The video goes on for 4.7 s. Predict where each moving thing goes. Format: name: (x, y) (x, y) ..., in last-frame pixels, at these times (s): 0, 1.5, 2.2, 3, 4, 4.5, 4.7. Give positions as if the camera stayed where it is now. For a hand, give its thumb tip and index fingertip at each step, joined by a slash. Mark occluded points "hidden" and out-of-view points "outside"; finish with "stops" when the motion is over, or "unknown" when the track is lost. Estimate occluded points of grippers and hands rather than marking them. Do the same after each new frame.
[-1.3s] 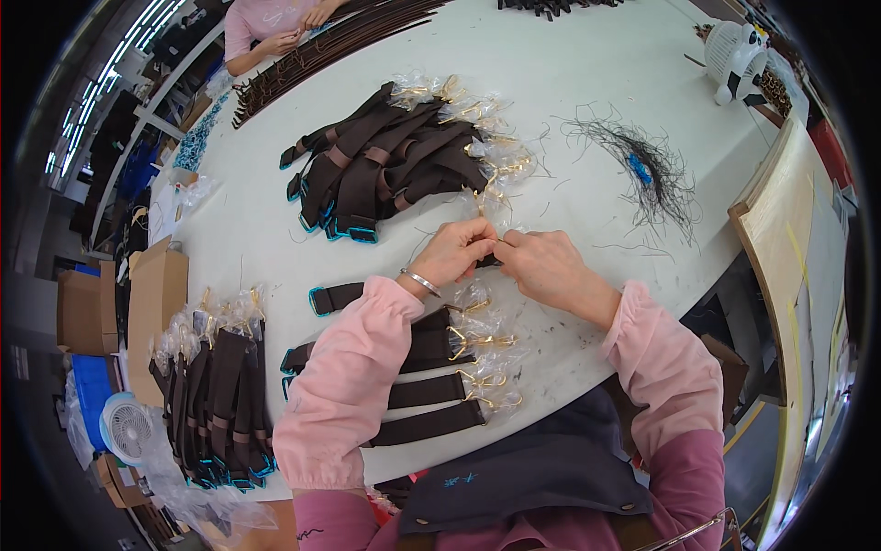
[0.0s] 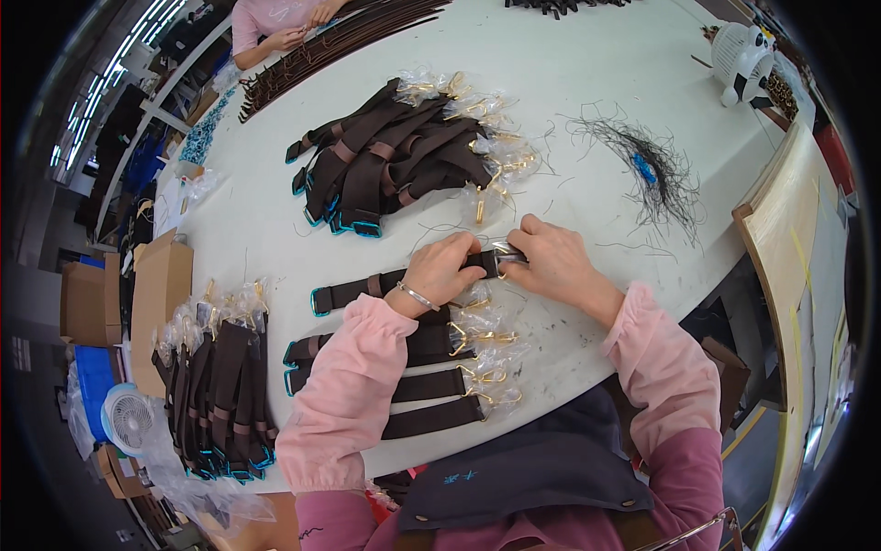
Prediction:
left hand: (478, 274)/(474, 250) (484, 251)/(482, 245) (479, 243)/(477, 242) (489, 254)/(484, 250) (486, 262)/(482, 254) (491, 256)/(489, 255) (487, 250)/(484, 252)

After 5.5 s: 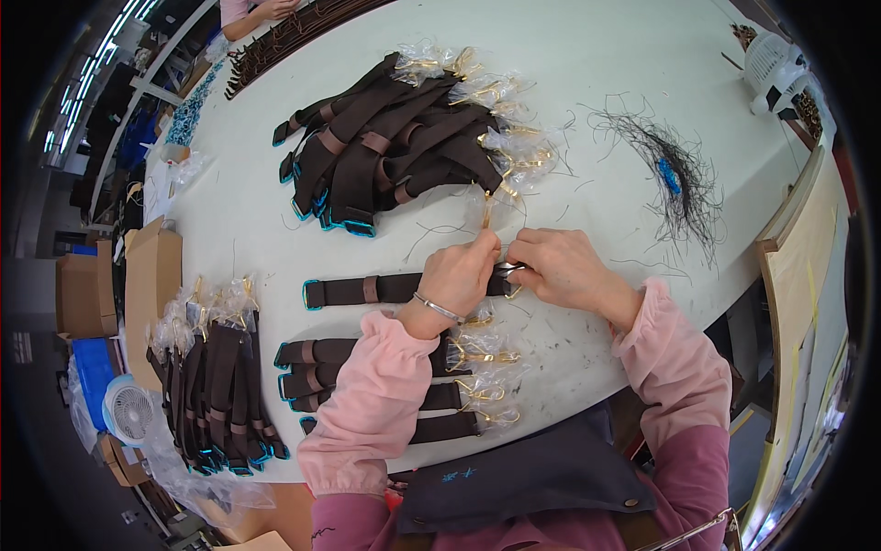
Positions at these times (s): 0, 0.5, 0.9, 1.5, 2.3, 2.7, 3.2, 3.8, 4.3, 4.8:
thread snips: (511, 267) (501, 262) (496, 263) (517, 278) (523, 275) (518, 273) (512, 274) (546, 253) (513, 274) (506, 271)
brown strap with blue buckle and gold clasp: (406, 287) (401, 286) (402, 285) (401, 286) (433, 304) (433, 303) (431, 306) (430, 297) (424, 302) (423, 305)
left hand: (490, 253)/(487, 250) (474, 251)/(474, 251) (470, 244)/(467, 250) (467, 238)/(466, 244) (498, 266)/(501, 258) (502, 266)/(499, 259) (487, 269)/(491, 262) (440, 246)/(444, 234) (488, 282)/(489, 257) (488, 280)/(484, 256)
right hand: (515, 278)/(520, 264) (508, 271)/(512, 260) (507, 270)/(512, 260) (533, 292)/(537, 281) (528, 289)/(537, 277) (523, 287)/(537, 279) (519, 289)/(530, 281) (543, 264)/(552, 244) (518, 288)/(530, 278) (529, 290)/(527, 279)

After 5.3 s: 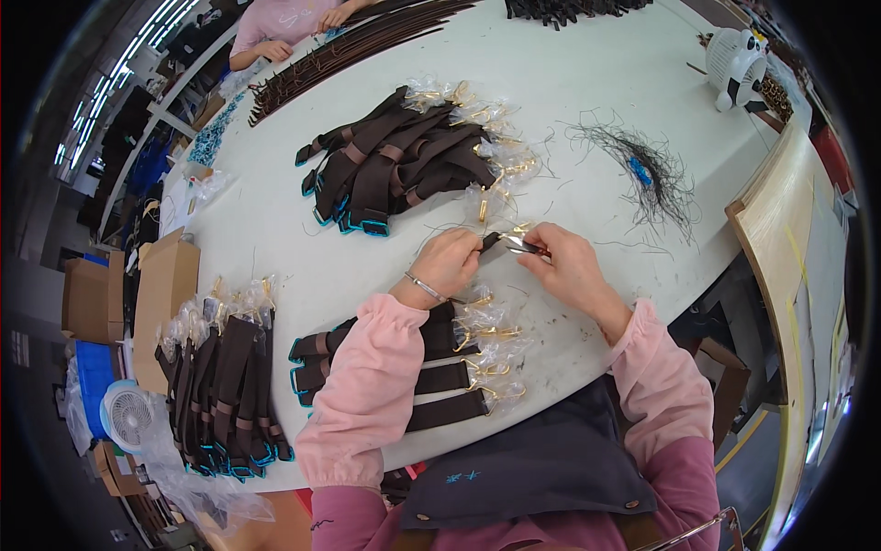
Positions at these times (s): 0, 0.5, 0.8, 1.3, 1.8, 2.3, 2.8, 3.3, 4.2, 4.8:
thread snips: (526, 247) (510, 294) (477, 318) (492, 346) (496, 346) (495, 356) (493, 349) (492, 343) (533, 285) (491, 336)
brown strap with blue buckle and gold clasp: (429, 298) (395, 313) (393, 340) (419, 346) (423, 348) (420, 351) (417, 349) (418, 343) (394, 298) (384, 353)
left hand: (478, 254)/(479, 241) (429, 312)/(430, 293) (429, 353)/(430, 330) (462, 364)/(460, 332) (466, 363)/(468, 336) (469, 369)/(472, 340) (466, 358)/(470, 334) (468, 351)/(470, 326) (322, 299)/(319, 272) (342, 376)/(307, 317)
right hand: (523, 256)/(533, 243) (509, 309)/(501, 295) (483, 330)/(473, 316) (498, 355)/(491, 346) (504, 362)/(496, 345) (501, 372)/(508, 348) (498, 367)/(507, 342) (500, 353)/(504, 333) (514, 312)/(500, 289) (502, 340)/(480, 330)

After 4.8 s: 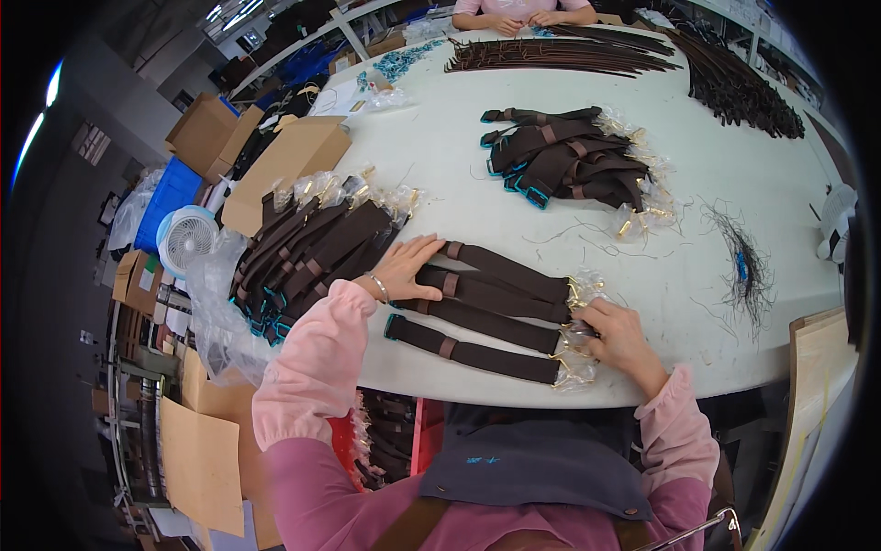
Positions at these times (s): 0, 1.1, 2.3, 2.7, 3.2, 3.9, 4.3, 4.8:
thread snips: (584, 328) hidden (584, 289) (499, 262) (661, 281) (700, 245) (703, 238) (647, 222)
bunch of brown straps: (479, 317) (489, 311) (277, 237) (278, 231) hidden hidden hidden hidden
left hand: (435, 302)/(435, 238) (449, 311)/(449, 289) (253, 273)/(243, 235) (344, 219)/(326, 180) (482, 170)/(478, 146) (541, 127)/(546, 109) (532, 82)/(536, 69) (583, 161)/(592, 147)
right hand: (589, 337)/(579, 318) (618, 299)/(620, 272) (601, 303)/(595, 290) (512, 262)/(504, 246) (667, 288)/(667, 267) (703, 263)/(708, 259) (706, 251)/(715, 242) (644, 227)/(637, 218)

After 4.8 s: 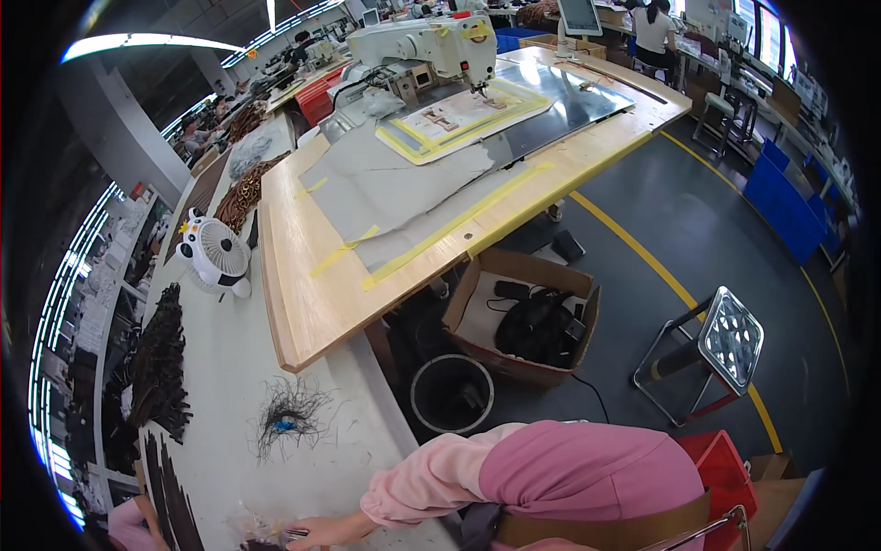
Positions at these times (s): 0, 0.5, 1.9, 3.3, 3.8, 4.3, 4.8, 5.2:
thread snips: (296, 533) (344, 541) (372, 549) outside (354, 530) outside outside outside
right hand: (300, 543)/(298, 535) (360, 541)/(349, 531) outside/(375, 545) outside (352, 523)/(345, 518) outside outside outside

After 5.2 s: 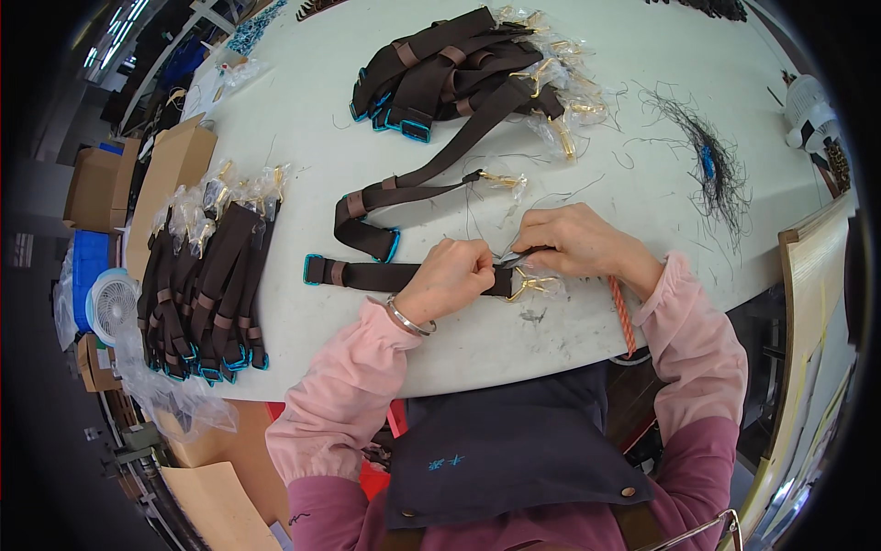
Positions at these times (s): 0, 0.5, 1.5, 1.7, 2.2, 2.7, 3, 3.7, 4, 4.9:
thread snips: (513, 258) (512, 259) (511, 261) (511, 260) (508, 262) (505, 261) (526, 270) (570, 246) (571, 291) (542, 279)
brown strap with blue buckle and gold clasp: (406, 277) (407, 278) (406, 277) (406, 277) (402, 278) (402, 277) (400, 277) (437, 264) stops
left hand: (488, 271)/(478, 273) (500, 285)/(482, 273) (490, 267)/(483, 274) (490, 269)/(483, 274) (484, 263)/(480, 267) (484, 266)/(479, 269) (478, 260)/(473, 265) (500, 241)/(503, 236) (517, 288)/(524, 249) (518, 257)/(517, 247)
right hand: (532, 265)/(523, 252) (530, 265)/(523, 255) (528, 269)/(521, 258) (527, 269)/(520, 258) (525, 271)/(515, 256) (520, 269)/(512, 258) (536, 286)/(537, 270) (587, 259)/(587, 243) (572, 306)/(581, 284) (544, 295)/(559, 284)

